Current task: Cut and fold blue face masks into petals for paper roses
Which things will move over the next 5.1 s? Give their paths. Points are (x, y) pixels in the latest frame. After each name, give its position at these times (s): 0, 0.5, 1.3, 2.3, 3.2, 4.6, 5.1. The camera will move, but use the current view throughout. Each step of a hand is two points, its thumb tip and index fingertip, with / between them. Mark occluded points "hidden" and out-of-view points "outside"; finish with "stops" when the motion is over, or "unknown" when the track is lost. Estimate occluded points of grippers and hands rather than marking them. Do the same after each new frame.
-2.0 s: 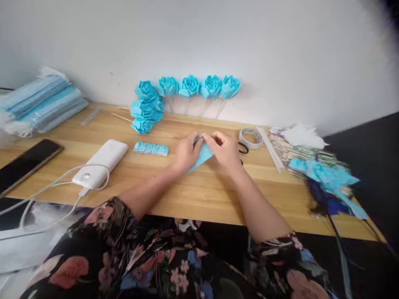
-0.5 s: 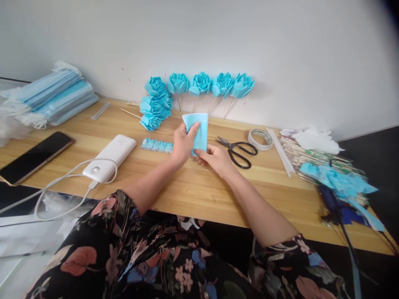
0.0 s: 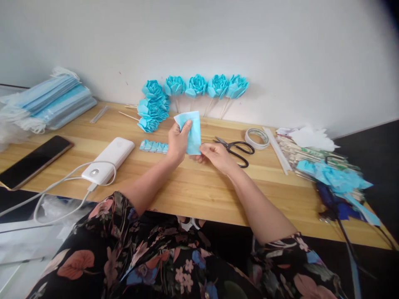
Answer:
folded blue face mask piece: (191, 132) (194, 135) (203, 146) (205, 145) (212, 161) (222, 146) (223, 149)
left hand: (191, 120)/(189, 128) (192, 121)/(190, 130) (206, 132)/(200, 141) (210, 135)/(205, 140) (223, 151)/(213, 155) (214, 146)/(204, 151) (215, 151)/(204, 154)
right hand: (198, 145)/(197, 157) (204, 138)/(208, 156) (209, 135)/(218, 150) (243, 118)/(237, 131) (218, 141)/(216, 143) (236, 127)/(234, 132) (237, 129)/(234, 133)

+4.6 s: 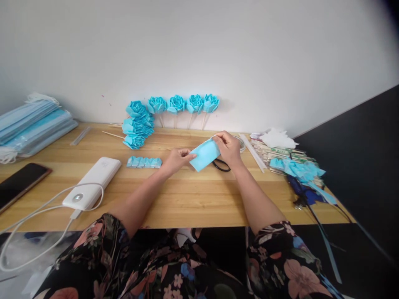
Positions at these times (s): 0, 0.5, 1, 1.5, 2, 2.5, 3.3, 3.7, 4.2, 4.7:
folded blue face mask piece: (204, 154) (206, 157) (209, 158) (200, 164) (195, 171) (191, 148) (183, 152) (193, 166) (196, 163) (210, 151)
left hand: (198, 155)/(190, 161) (199, 159)/(190, 163) (204, 166)/(190, 166) (198, 155)/(196, 151) (200, 157)/(194, 158) (185, 139)/(181, 143) (179, 138)/(176, 143) (196, 149)/(193, 153) (200, 151)/(195, 154) (202, 158)/(192, 163)
right hand: (214, 137)/(213, 141) (215, 139)/(213, 142) (216, 138)/(215, 142) (206, 145)/(204, 148) (195, 153)/(193, 151) (186, 158)/(185, 153) (187, 168)/(185, 168) (197, 146)/(194, 146) (202, 143)/(203, 149) (223, 132)/(223, 139)

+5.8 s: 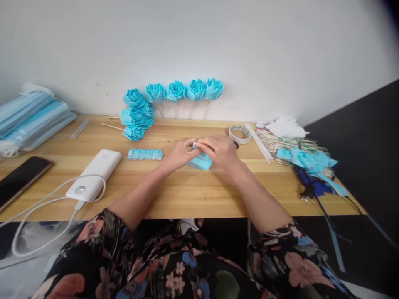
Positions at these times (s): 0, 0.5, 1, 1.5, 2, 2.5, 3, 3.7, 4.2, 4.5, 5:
folded blue face mask piece: (201, 159) (189, 138) (182, 141) (182, 141) (186, 145) (193, 153) (195, 157) (194, 152) (191, 147) (186, 143) (184, 141)
left hand: (204, 149)/(197, 153) (186, 128)/(184, 130) (176, 126)/(178, 132) (176, 127)/(176, 135) (178, 130)/(177, 138) (192, 136)/(185, 145) (200, 142)/(198, 145) (197, 138)/(195, 143) (187, 133)/(187, 136) (180, 130)/(180, 136) (177, 128)/(177, 134)
right hand: (197, 144)/(196, 147) (190, 149)/(189, 145) (181, 159)/(184, 163) (196, 135)/(189, 147) (185, 130)/(194, 143) (195, 131)/(190, 130) (195, 136)/(196, 138) (202, 124)/(199, 131) (194, 129)/(201, 143) (196, 127)/(195, 144) (192, 132)/(195, 146)

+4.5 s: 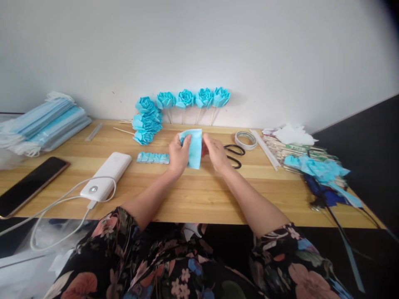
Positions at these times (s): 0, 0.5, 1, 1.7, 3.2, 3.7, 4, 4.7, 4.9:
folded blue face mask piece: (194, 148) (192, 146) (181, 138) (184, 141) (185, 142) (191, 145) (197, 152) (189, 146) (186, 144)
black-handled scissors: (231, 153) (231, 153) (231, 153) (231, 153) (231, 153) (231, 153) (231, 153) (223, 154) (222, 153)
left hand: (188, 135)/(188, 141) (186, 133)/(185, 139) (172, 125)/(173, 130) (177, 129)/(178, 132) (177, 129)/(178, 134) (184, 134)/(185, 139) (193, 140)/(193, 144) (187, 133)/(187, 137) (185, 131)/(185, 136)
right hand: (204, 133)/(203, 149) (200, 137)/(202, 151) (193, 142)/(196, 155) (180, 159)/(194, 165) (201, 137)/(201, 152) (204, 135)/(204, 148) (199, 138)/(208, 151) (228, 151)/(226, 151) (229, 157)/(222, 148)

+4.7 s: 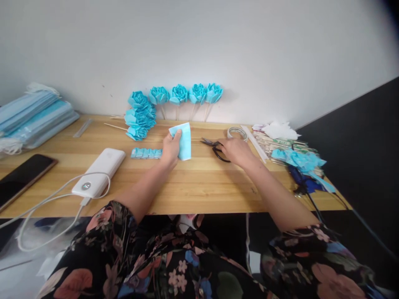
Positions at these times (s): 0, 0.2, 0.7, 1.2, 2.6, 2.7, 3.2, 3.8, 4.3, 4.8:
folded blue face mask piece: (183, 140) (181, 139) (176, 135) (174, 134) (177, 135) (179, 135) (190, 145) (186, 141) (180, 135) (172, 132)
black-handled scissors: (217, 148) (215, 147) (212, 171) (192, 174) (213, 158) (213, 157) (217, 154) stops
left hand: (181, 128)/(181, 132) (179, 126)/(179, 131) (170, 127)/(172, 127) (167, 125)/(170, 126) (167, 124)/(171, 126) (170, 125)/(173, 127) (185, 131)/(185, 136) (181, 129)/(181, 133) (172, 123)/(172, 128) (163, 120)/(165, 124)
right hand: (221, 145)/(220, 145) (222, 151)/(215, 142) (215, 160)/(198, 164) (196, 167)/(183, 173) (217, 161)/(216, 150) (216, 157)/(215, 149) (188, 127)/(200, 139) (184, 136)/(197, 148) (178, 145)/(188, 154) (183, 140)/(184, 154)

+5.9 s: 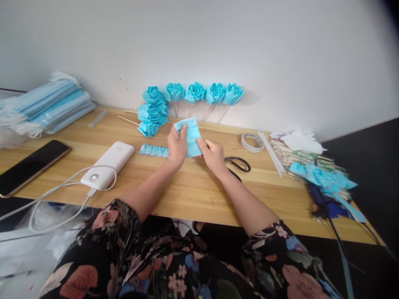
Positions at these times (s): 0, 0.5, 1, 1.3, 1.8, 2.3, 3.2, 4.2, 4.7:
folded blue face mask piece: (191, 137) (196, 142) (200, 147) (202, 153) (204, 158) (205, 157) (202, 148) (192, 139) (195, 143)
left hand: (183, 125)/(184, 128) (191, 129)/(191, 133) (198, 134)/(197, 137) (203, 137)/(201, 142) (210, 146)/(206, 148) (212, 146)/(205, 151) (203, 136)/(201, 140) (188, 127)/(189, 133) (189, 129)/(191, 134)
right hand: (198, 138)/(204, 153) (200, 136)/(210, 151) (207, 132)/(213, 147) (207, 132)/(212, 143) (206, 138)/(205, 141) (207, 137)/(208, 140) (211, 131)/(216, 145) (188, 151)/(193, 153) (197, 139)/(203, 153)

